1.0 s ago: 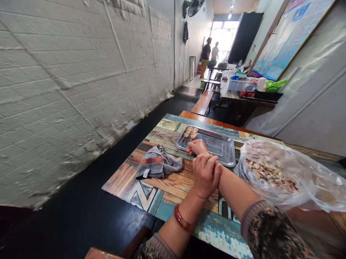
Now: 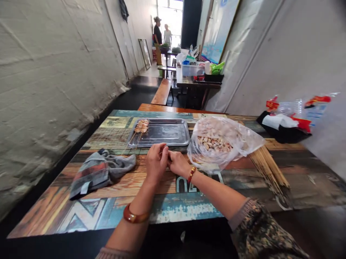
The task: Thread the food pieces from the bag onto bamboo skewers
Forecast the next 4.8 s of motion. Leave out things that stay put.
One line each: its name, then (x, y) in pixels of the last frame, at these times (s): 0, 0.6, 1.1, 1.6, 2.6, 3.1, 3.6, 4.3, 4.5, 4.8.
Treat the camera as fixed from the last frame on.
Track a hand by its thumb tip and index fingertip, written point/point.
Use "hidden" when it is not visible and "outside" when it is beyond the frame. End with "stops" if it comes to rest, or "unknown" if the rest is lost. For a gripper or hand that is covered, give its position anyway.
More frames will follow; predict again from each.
thin bamboo skewer: hidden hidden hidden (256, 155) (260, 167) (257, 169) (245, 171) (221, 174) (220, 172) (217, 170)
left hand: (167, 148)/(167, 145) (213, 159)/(218, 152) (225, 170)/(223, 166) (215, 152)/(216, 151) (211, 153)/(211, 151) (209, 154)/(208, 149) (210, 151)/(208, 153) (216, 153)/(210, 152) (219, 154)/(213, 154) (216, 151)/(213, 150)
right hand: (166, 160)/(164, 161) (251, 160)/(245, 159) (255, 155)/(253, 155) (257, 158)/(257, 161) (262, 167)/(262, 170) (263, 169)/(262, 173) unknown

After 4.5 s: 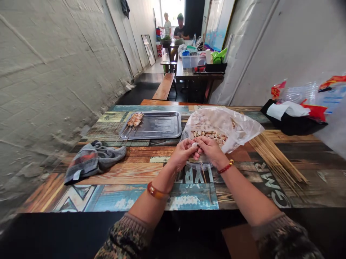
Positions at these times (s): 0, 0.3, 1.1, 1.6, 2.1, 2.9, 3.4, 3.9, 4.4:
thin bamboo skewer: (202, 165) (200, 162) (203, 156) (205, 157) (210, 163) (204, 159) stops
whitish meat piece: (195, 145) (196, 143) (191, 145) (193, 143) (191, 143) stops
left hand: (200, 146)/(197, 146) (199, 143)/(199, 142) (193, 139)/(194, 145) (196, 142)/(197, 140) (192, 139)/(194, 142) (192, 140)/(193, 138) (189, 141)/(192, 139) stops
right hand: (197, 139)/(194, 142) (206, 135)/(205, 137) (193, 146)/(190, 144) (196, 143)/(191, 141) (200, 140)/(194, 140) (194, 148)/(187, 146) stops

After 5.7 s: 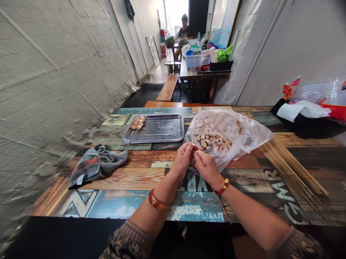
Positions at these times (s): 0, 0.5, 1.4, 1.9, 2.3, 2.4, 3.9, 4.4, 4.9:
thin bamboo skewer: (212, 186) (211, 182) (212, 156) (215, 153) (217, 153) (217, 153) hidden (203, 164) (203, 164)
whitish meat piece: (194, 150) (194, 148) (208, 141) (211, 138) (213, 137) (214, 137) hidden (192, 151) (192, 150)
yellowish meat piece: hidden hidden hidden hidden (202, 143) (201, 141) (187, 142) stops
left hand: (194, 144)/(197, 148) (193, 144)/(198, 148) (200, 142)/(204, 141) unknown
right hand: (195, 154)/(193, 162) (194, 152)/(195, 164) (208, 143)/(202, 149) (211, 142)/(203, 148) unknown

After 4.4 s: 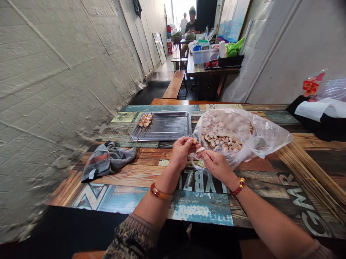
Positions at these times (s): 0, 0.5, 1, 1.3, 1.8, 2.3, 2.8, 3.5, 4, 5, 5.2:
thin bamboo skewer: (212, 164) (212, 164) (212, 164) (212, 164) (214, 166) (218, 173) (214, 172) (214, 174) (213, 169) (210, 167) (210, 167)
left hand: (195, 138)/(194, 141) (196, 138)/(193, 141) (194, 138)/(192, 140) (196, 139)/(194, 141) (199, 140)/(196, 142) (196, 138)/(199, 139) (196, 137)/(198, 142) (199, 138)/(200, 143) (200, 139)/(203, 142) (189, 133)/(195, 136) (191, 135)/(195, 140)

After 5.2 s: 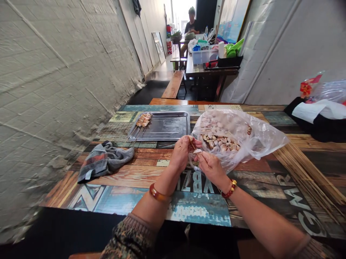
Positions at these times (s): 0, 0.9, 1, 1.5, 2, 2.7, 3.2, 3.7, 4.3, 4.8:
thin bamboo skewer: (208, 168) (208, 170) (207, 170) (211, 176) (210, 172) (210, 168) (220, 160) (231, 151) (230, 152) (208, 165)
whitish meat piece: (197, 151) (197, 152) (197, 152) (201, 150) (199, 148) (205, 146) (209, 145) (228, 136) (226, 136) (200, 154)
yellowish meat piece: (191, 138) (192, 140) (192, 140) (199, 145) (197, 148) (200, 145) (206, 146) (227, 130) (224, 131) (196, 150)
pinkish meat piece: hidden hidden hidden hidden hidden hidden hidden (213, 142) (206, 142) (188, 138)
left hand: (190, 136)/(194, 141) (192, 136)/(195, 141) (194, 136)/(194, 141) (199, 139)/(199, 145) (195, 137)/(200, 140) (199, 138)/(200, 143) (192, 135)/(199, 137) (212, 145)/(220, 143) (209, 144)/(208, 141) (190, 138)/(188, 135)
right hand: (198, 155)/(196, 163) (198, 156)/(195, 163) (198, 156)/(195, 163) (200, 154)/(198, 163) (199, 151)/(199, 163) (202, 154)/(199, 162) (212, 145)/(205, 149) (229, 138)/(221, 144) (227, 138)/(218, 145) (201, 157)/(198, 164)

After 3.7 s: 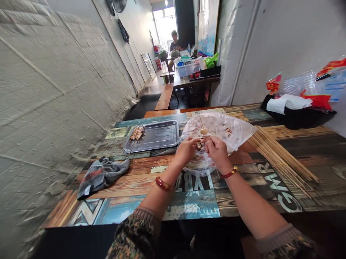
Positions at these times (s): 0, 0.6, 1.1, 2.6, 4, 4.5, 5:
thin bamboo skewer: (210, 149) (209, 150) (193, 164) stops
whitish meat piece: (205, 137) (204, 137) (186, 156) (188, 159) (187, 160) (187, 161) hidden
yellowish meat piece: (204, 132) (202, 133) (182, 153) (186, 156) stops
pinkish meat piece: (197, 144) (190, 144) (174, 143) (176, 143) stops
left hand: (196, 147)/(203, 144) (193, 146)/(193, 144) (175, 143)/(174, 140) (174, 142)/(175, 141) (176, 143)/(177, 140) (173, 142)/(176, 144) (175, 143)/(176, 143)
right hand: (206, 138)/(202, 144) (204, 139)/(200, 145) (186, 158)/(185, 165) (185, 157)/(182, 155) (185, 158)/(181, 157) stops

